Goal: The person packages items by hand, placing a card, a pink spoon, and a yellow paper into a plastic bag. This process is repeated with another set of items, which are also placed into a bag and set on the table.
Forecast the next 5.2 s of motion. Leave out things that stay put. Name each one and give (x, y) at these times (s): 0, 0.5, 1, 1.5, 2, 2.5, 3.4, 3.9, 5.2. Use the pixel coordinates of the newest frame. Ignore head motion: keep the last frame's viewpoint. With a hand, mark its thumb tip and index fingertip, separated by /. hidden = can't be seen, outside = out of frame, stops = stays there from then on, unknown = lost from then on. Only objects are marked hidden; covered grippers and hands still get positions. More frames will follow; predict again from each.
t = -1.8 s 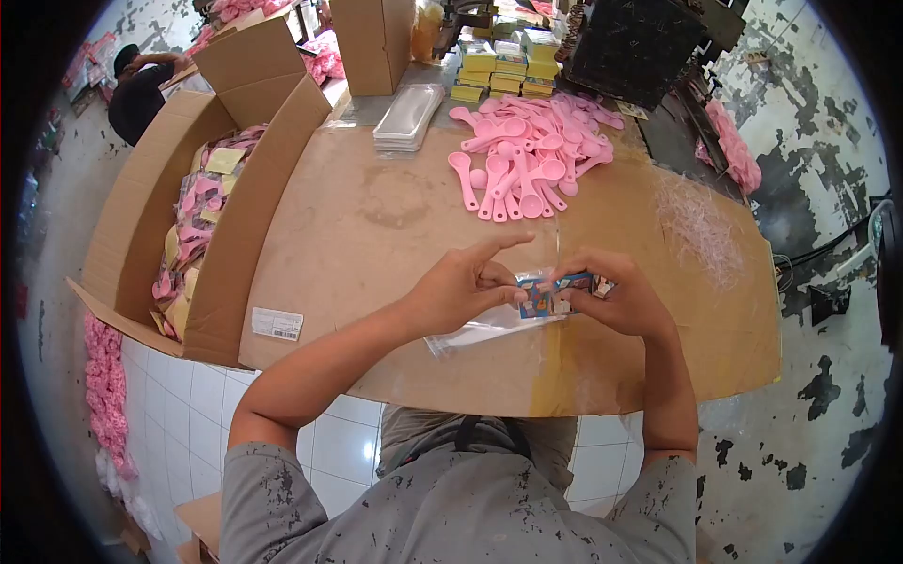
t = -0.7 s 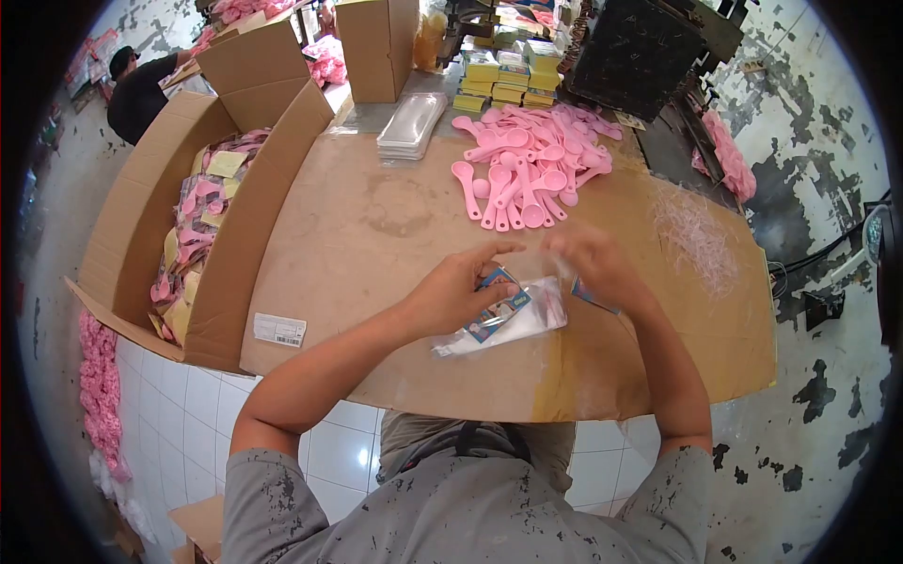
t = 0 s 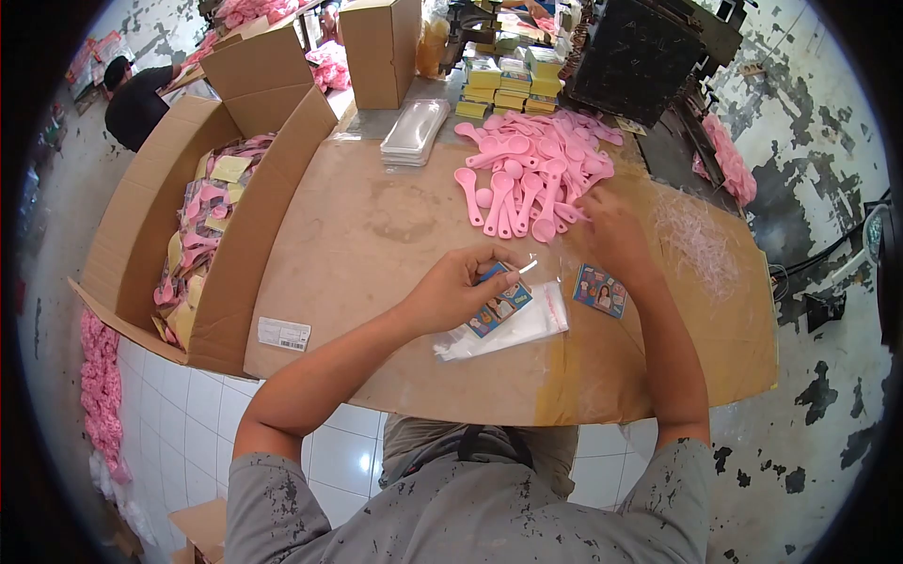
blue picture card with yellow back: (498, 300) (502, 300) (498, 292) (508, 311) (519, 331) (517, 326) (527, 307) (531, 299) (534, 272)
clear plastic bag: (494, 303) (501, 305) (500, 310) (525, 307) (520, 321) (518, 317) (527, 301) (531, 296) (530, 276)
pink plastic spoon: (571, 213) (572, 238) (500, 318) (535, 307) (482, 342) (481, 337) (502, 333) (512, 331) (520, 319)
left hand: (515, 280)/(521, 267) (519, 283)/(525, 257) (520, 274)/(531, 266) (517, 294)/(532, 245) (517, 290)/(526, 248) (518, 290)/(530, 258) (516, 267)/(525, 258) stops
right hand: (584, 221)/(577, 199) (576, 230)/(590, 179) (553, 258)/(547, 225) (561, 272)/(555, 261) (546, 253)/(544, 238) (618, 239)/(625, 246) (544, 287)/(534, 260) (558, 274)/(550, 264) (557, 278)/(549, 241)

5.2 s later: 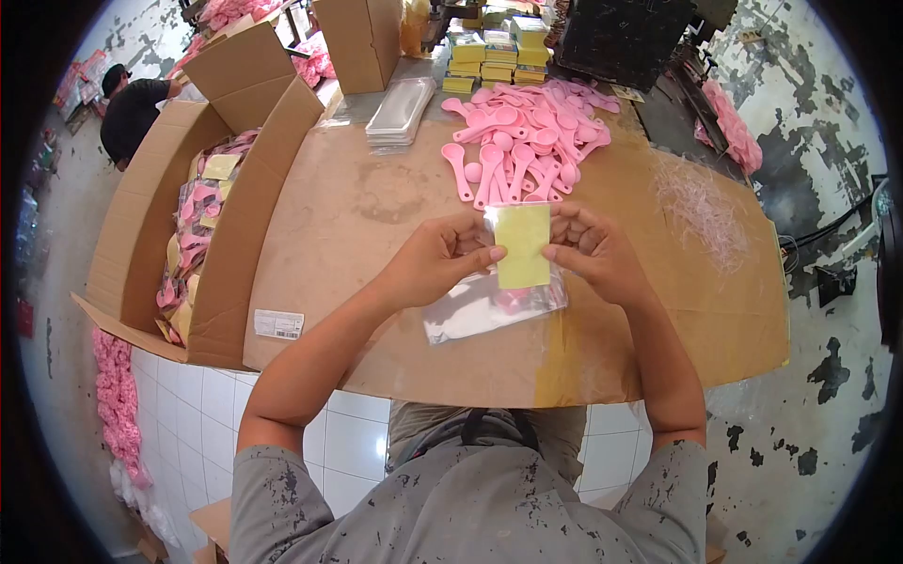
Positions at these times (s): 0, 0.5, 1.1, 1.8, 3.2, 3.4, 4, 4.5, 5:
blue picture card with yellow back: hidden (601, 265) (608, 254) (575, 231) (506, 265) (486, 281) (471, 282) (476, 294) (476, 293)
pink plastic spoon: (543, 188) (543, 188) (543, 188) (543, 188) (543, 188) (543, 188) (565, 221) (566, 221) (561, 237)
left hand: (500, 251)/(509, 232) (427, 176)/(432, 161) (502, 265)/(500, 255) (510, 278)/(517, 275) (514, 274)/(519, 232) (511, 274)/(517, 238) (508, 259)/(513, 237) (515, 275)/(522, 253) (515, 275)/(524, 254)
right hand: (549, 250)/(538, 212) (615, 260)/(615, 237) (613, 263)/(616, 239) (586, 246)/(577, 230) (541, 274)/(538, 254) (549, 266)/(536, 249) (567, 230)/(549, 211) (571, 225)/(551, 204) (566, 238)/(549, 219)

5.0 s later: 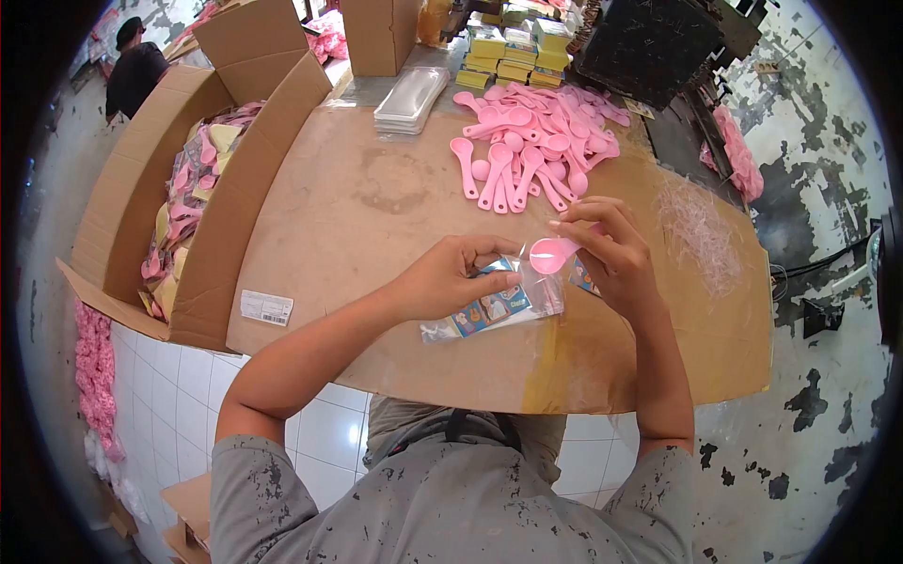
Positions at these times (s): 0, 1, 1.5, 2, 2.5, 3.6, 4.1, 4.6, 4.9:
blue picture card with yellow back: (490, 300) (490, 309) (492, 315) (489, 311) (469, 343) (490, 320) (487, 329) (493, 309) (494, 301)
clear plastic bag: (491, 298) (493, 302) (497, 305) (500, 300) (482, 323) (497, 308) (494, 316) (498, 298) (497, 293)
pink plastic spoon: (567, 247) (546, 259) (537, 268) (508, 288) (478, 323) hidden hidden hidden (517, 269)
left hand: (518, 281)/(527, 260) (522, 278)/(535, 255) (517, 278)/(528, 264) (514, 257)/(519, 245) (520, 281)/(536, 267) (520, 278)/(532, 231) (519, 298)/(527, 229) (514, 268)/(525, 254) (511, 258)/(521, 253)
right hand: (573, 248)/(559, 228) (583, 231)/(588, 184) (568, 248)/(558, 216) (538, 296)/(531, 226) (535, 301)/(519, 274) (573, 229)/(577, 218) (538, 250)/(537, 233) (734, 232)/(727, 220) (725, 243)/(723, 231)

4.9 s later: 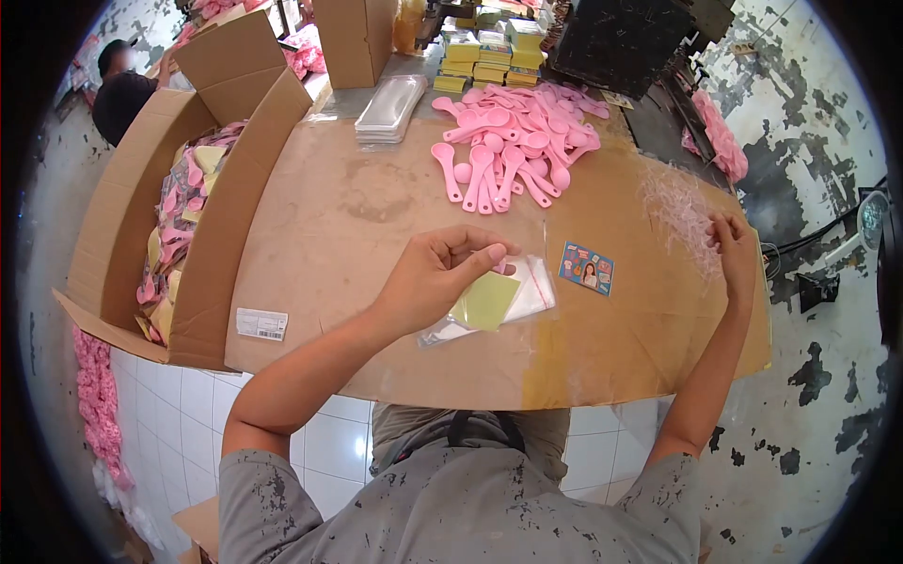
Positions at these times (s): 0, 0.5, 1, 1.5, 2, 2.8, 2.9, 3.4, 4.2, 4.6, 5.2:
blue picture card with yellow back: (484, 300) (491, 285) (514, 282) (512, 288) (507, 281) hidden hidden hidden hidden hidden hidden
clear plastic bag: (487, 292) (492, 279) (514, 277) (512, 282) (507, 276) hidden hidden hidden hidden hidden hidden
pink plastic spoon: (505, 266) (502, 250) (515, 247) (515, 250) (511, 242) hidden hidden hidden hidden hidden hidden
blue picture card with yellow back: (586, 268) (586, 268) (586, 268) (586, 268) (588, 267) (590, 266) (590, 266) (591, 253) (561, 242) (556, 242) (550, 252)
left hand: (497, 256)/(507, 250) (488, 243)/(503, 236) (483, 245)/(496, 231) (482, 252)/(492, 240) (484, 245)/(489, 227) (409, 193)/(410, 164) (489, 274)/(491, 241) (489, 272)/(488, 261) (499, 259)/(500, 245) (493, 260)/(496, 247) (498, 263)/(501, 264)
right hand: (712, 224)/(710, 213) (527, 255)/(520, 237) (543, 250)/(534, 239) (552, 257)/(539, 248) (533, 272)/(526, 250) (596, 279)/(601, 253) (594, 287)/(600, 261) (590, 276)/(594, 253) (572, 254)/(568, 220) (573, 251)/(571, 217) (568, 259)/(560, 228)

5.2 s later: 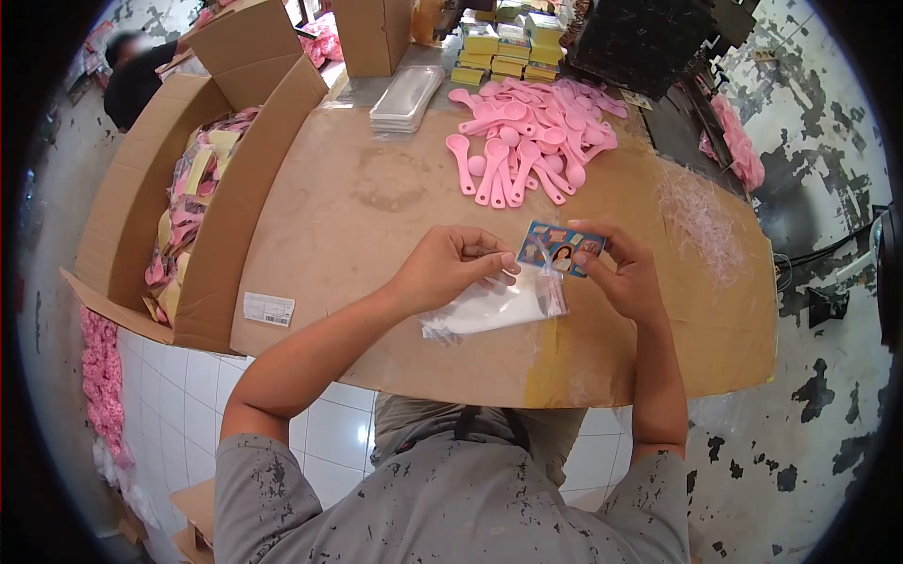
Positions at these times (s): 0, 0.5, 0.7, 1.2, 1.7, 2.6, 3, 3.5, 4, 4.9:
blue picture card with yellow back: (560, 250) (528, 270) (514, 269) (494, 281) (486, 295) (483, 287) (483, 280) (488, 298) (485, 329) (500, 333)
clear plastic bag: (487, 290) (490, 300) (485, 297) (486, 286) (491, 291) (482, 286) (481, 280) (487, 296) (493, 311) (495, 315)
pink plastic spoon: hidden hidden hidden hidden hidden (589, 188) (572, 231) (555, 253) (487, 318) hidden
left hand: (508, 258)/(511, 259) (513, 276)/(516, 272) (509, 265)/(514, 258) (505, 261)/(509, 254) (503, 269)/(510, 260) (502, 257)/(506, 251) (502, 254)/(506, 236) (513, 281)/(524, 260) (517, 285)/(537, 266) (507, 285)/(523, 223)
right hand: (579, 258)/(572, 226) (549, 262)/(552, 235) (546, 271)/(545, 245) (533, 279)/(529, 258) (542, 267)/(537, 256) (617, 203)/(617, 192) (616, 218)/(610, 208) (593, 230)/(597, 217) (583, 245)/(559, 220) (550, 230)/(549, 214)

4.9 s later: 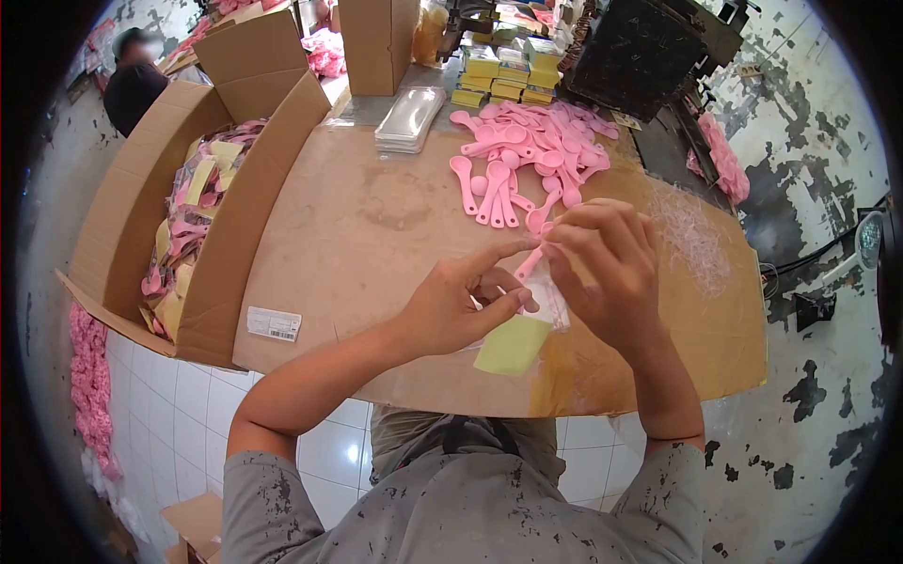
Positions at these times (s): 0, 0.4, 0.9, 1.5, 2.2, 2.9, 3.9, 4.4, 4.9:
blue picture card with yellow back: (512, 344) (502, 351) (525, 322) (522, 317) (522, 314) (526, 304) (527, 290) (264, 79) hidden
clear plastic bag: (516, 326) (507, 337) (527, 310) (525, 305) (525, 301) (527, 298) (527, 284) (264, 79) hidden
pink plastic spoon: hidden hidden hidden hidden hidden (533, 267) (516, 254) hidden hidden
left hand: (518, 300)/(532, 242) (516, 312)/(534, 251) (518, 279)/(527, 260) (512, 271)/(518, 269) (515, 268)/(519, 262) (502, 268)/(513, 256) (513, 253)/(518, 235) (266, 126)/(292, 105) (467, 237)/(462, 226)
right hand: (560, 249)/(561, 234) (545, 259)/(547, 239) (705, 233)/(704, 216) (726, 253)/(730, 232) (584, 279)/(576, 250) (561, 270)/(551, 265) (545, 291)/(538, 255) (575, 257)/(567, 227) (521, 76)/(530, 51)

